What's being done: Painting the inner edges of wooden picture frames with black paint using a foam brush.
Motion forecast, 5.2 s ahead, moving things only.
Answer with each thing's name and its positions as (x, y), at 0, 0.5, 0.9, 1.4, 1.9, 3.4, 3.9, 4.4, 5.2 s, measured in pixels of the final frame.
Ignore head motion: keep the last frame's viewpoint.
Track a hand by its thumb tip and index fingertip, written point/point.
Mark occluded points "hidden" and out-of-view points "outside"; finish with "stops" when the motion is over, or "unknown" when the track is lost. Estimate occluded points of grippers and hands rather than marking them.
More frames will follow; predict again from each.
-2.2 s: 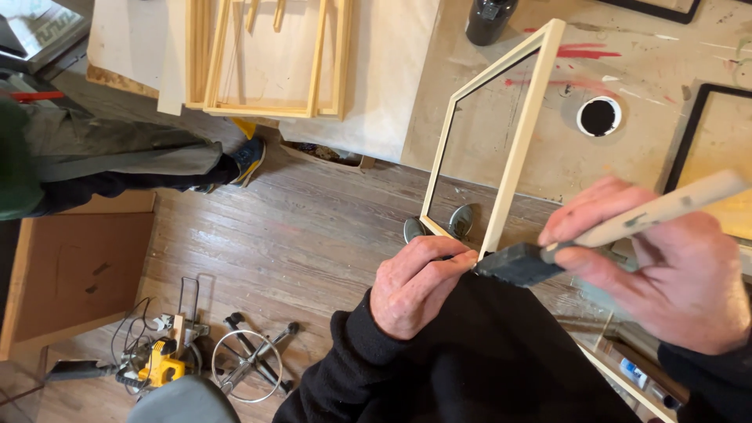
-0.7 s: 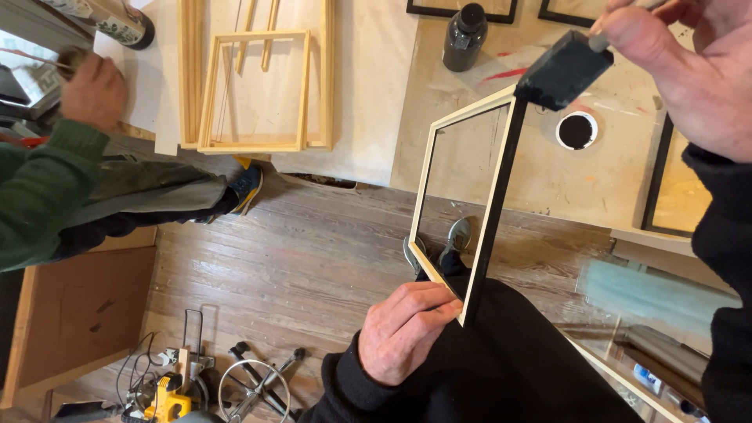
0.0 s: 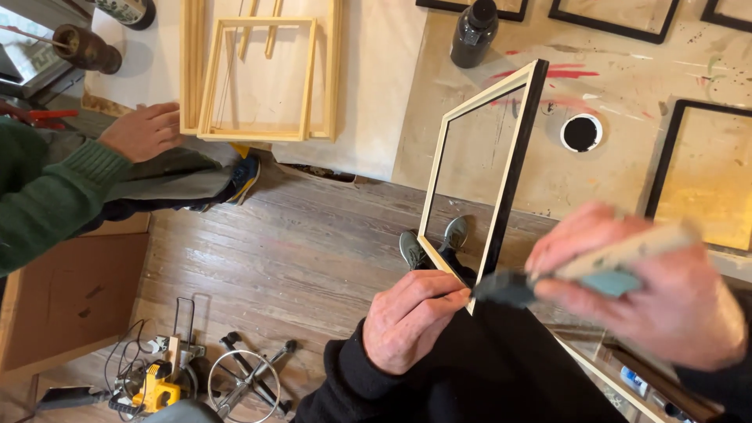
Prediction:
partly painted wooden picture frame: (478, 182) (480, 193) (482, 196) (472, 199) (464, 199) (475, 200) (488, 206) stops
foam brush with wooden handle: (564, 275) (628, 63) (611, 133) (627, 55) hidden (631, 29) (644, 37) (659, 46) (694, 46)
left hand: (456, 308)/(463, 293) (457, 319)/(465, 303) (459, 319)/(464, 305) (456, 324)/(462, 311) (449, 319)/(453, 307) (454, 325)/(460, 314) (458, 330)/(469, 316) stops
right hand: (548, 293)/(561, 275) (644, 53)/(650, 54) (629, 101)/(627, 88) (644, 29)/(640, 42) unknown

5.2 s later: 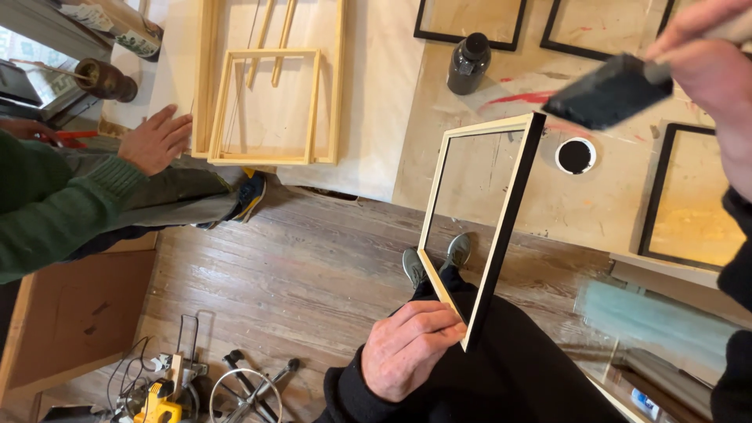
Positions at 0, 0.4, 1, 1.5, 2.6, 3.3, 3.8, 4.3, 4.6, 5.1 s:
partly painted wooden picture frame: (476, 220) (472, 206) (468, 213) (464, 209) (426, 173) (379, 202) (393, 199) (426, 184) (430, 185) (429, 205)
foam brush with wooden handle: (652, 73) (536, 315) (628, 19) (620, 70) hidden (493, 199) (498, 193) (514, 184) (515, 184) (550, 190)
left hand: (452, 336)/(456, 324) (454, 326)/(457, 315) (450, 334)/(454, 320) (450, 327)/(452, 316) (430, 262)/(426, 242) (400, 184)/(386, 162) (402, 166)/(389, 147) (435, 210)/(427, 182) (451, 223)/(447, 199) (431, 217)/(428, 202)
right hand: (651, 82)/(652, 66) (524, 330)/(532, 302) (604, 89)/(605, 82) (630, 79)/(639, 75) unknown

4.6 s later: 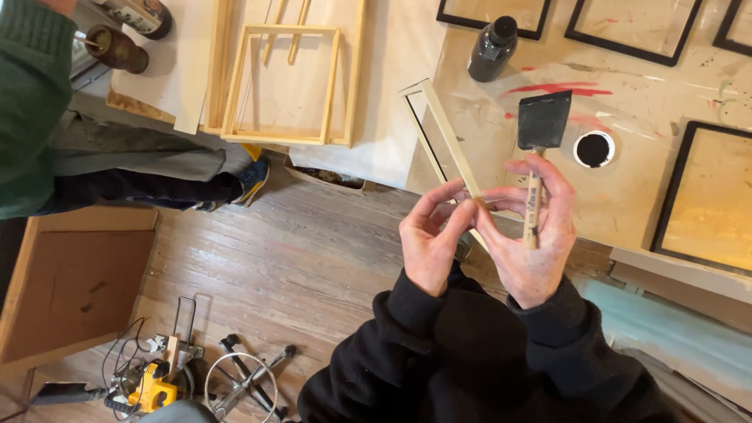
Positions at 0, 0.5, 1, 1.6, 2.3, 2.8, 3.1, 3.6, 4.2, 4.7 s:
partly painted wooden picture frame: (449, 167) (445, 189) (433, 201) (447, 196) (462, 185) (464, 186) (456, 190) (455, 195) (453, 199) (453, 203)
foam brush with wooden handle: (538, 165) (574, 172) (641, 147) (609, 148) (629, 148) (525, 191) (530, 134) (513, 99) (519, 79) (524, 50)
left hand: (468, 207)/(463, 183) (447, 200)/(443, 186) (423, 216)/(423, 201) (438, 208)/(441, 195) (436, 184)/(456, 184) (426, 172)/(468, 184) (422, 177)/(463, 190) (420, 180)/(462, 196) (416, 182)/(460, 199) (414, 187)/(458, 204)
right hand: (472, 209)/(533, 157) (512, 211)/(567, 165) (638, 146)/(640, 149) (605, 146)/(610, 145) (656, 134)/(640, 139) (521, 200)/(516, 182) (521, 149)/(518, 141) (509, 107)/(504, 90) (530, 57)/(531, 64) (543, 37)/(545, 52)

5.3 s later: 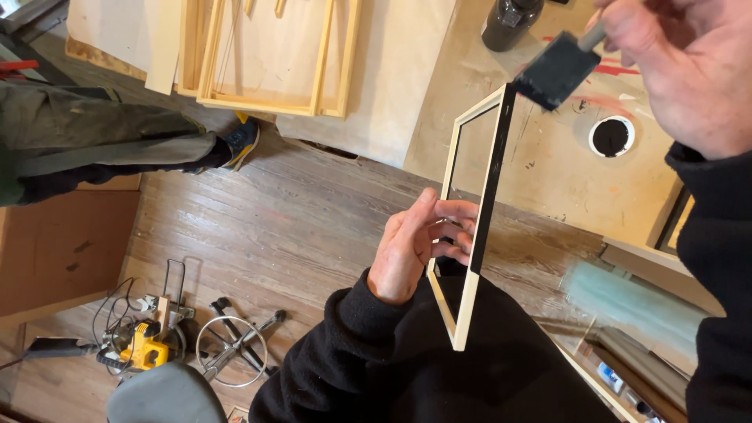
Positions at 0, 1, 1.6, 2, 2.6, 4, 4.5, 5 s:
partly painted wooden picture frame: (470, 211) (465, 214) (455, 212) (454, 204) (451, 198) (444, 183) (440, 193) (439, 194)
foam brush with wooden handle: (593, 38) (564, 154) (517, 274) (533, 308) (602, 316) (523, 394) (530, 382) (516, 411)
left hand: (423, 192)/(472, 213) (419, 192)/(470, 212) (414, 190)/(464, 205) (413, 185)/(465, 199) (412, 181)/(463, 190) (403, 169)/(457, 173) (400, 173)/(455, 177) (399, 173)/(455, 178)
right hand: (626, 8)/(618, 29) (543, 159)/(554, 145) (515, 283)/(507, 264) (523, 323)/(517, 305) (574, 314)/(600, 309) (502, 408)/(513, 381) (508, 416)/(511, 390) outside/(504, 413)

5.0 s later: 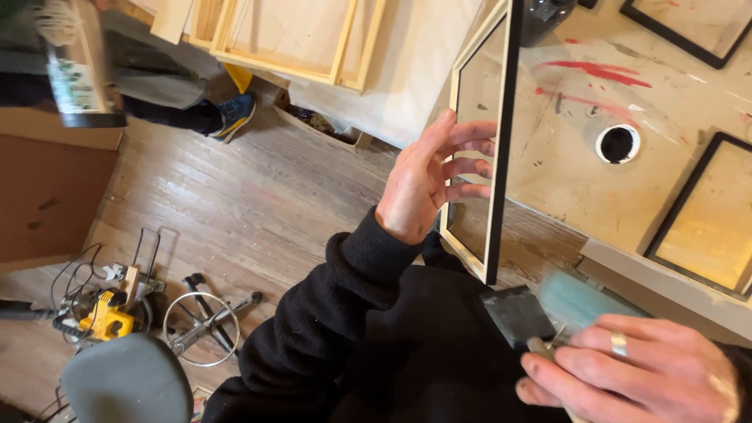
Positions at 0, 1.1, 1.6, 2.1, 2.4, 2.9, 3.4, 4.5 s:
partly painted wooden picture frame: (478, 143) (488, 148) (487, 157) (482, 165) (470, 166) (458, 158) (465, 145) (586, 165)
foam brush with wooden handle: (543, 352) (579, 208) (595, 38) (685, 96) (716, 116) (672, 123) (572, 78) (631, 146)
small white cup of black paint: (617, 143) (617, 143) (617, 143) (617, 143) (617, 143) (616, 149) (530, 109) (528, 111)
left hand: (443, 114)/(494, 132) (451, 124)/(501, 145) (450, 134)/(501, 154) (432, 140)/(485, 159) (402, 136)/(458, 157) (388, 129)/(445, 147) (393, 121)/(455, 141) (594, 106)/(627, 146)
right hand: (523, 380)/(533, 350) (551, 220)/(552, 209) (608, 1)/(606, 23) outside (640, 142)/(706, 108) (602, 156)/(668, 115) (517, 120)/(570, 70) (554, 164)/(634, 136)

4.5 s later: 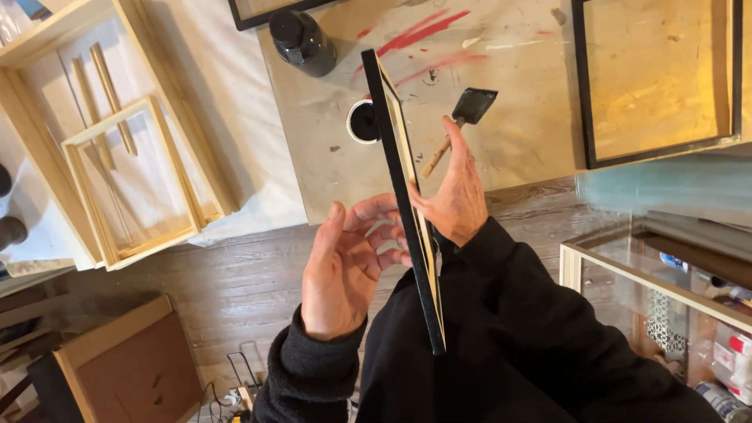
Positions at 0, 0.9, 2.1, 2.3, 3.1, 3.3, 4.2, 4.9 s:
partly painted wooden picture frame: (407, 202) (487, 125) (485, 134) stops
foam brush with wooden handle: (456, 129) (595, 56) (404, 132) (376, 119) (428, 107) (486, 112) (588, 189) (593, 190)
left hand: (332, 205)/(396, 205) (396, 125)/(429, 131) (374, 262)/(352, 243) (362, 276)/(346, 259) (352, 215)/(335, 194) (357, 211)/(339, 188) (353, 197)/(336, 182) (353, 198)/(336, 184)
right hand: (404, 188)/(451, 120) (535, 114)/(586, 45) (400, 135)/(400, 132) (368, 126)/(370, 120) (438, 92)/(429, 103) (498, 106)/(488, 111) (583, 188)/(580, 187) (586, 187)/(584, 185)

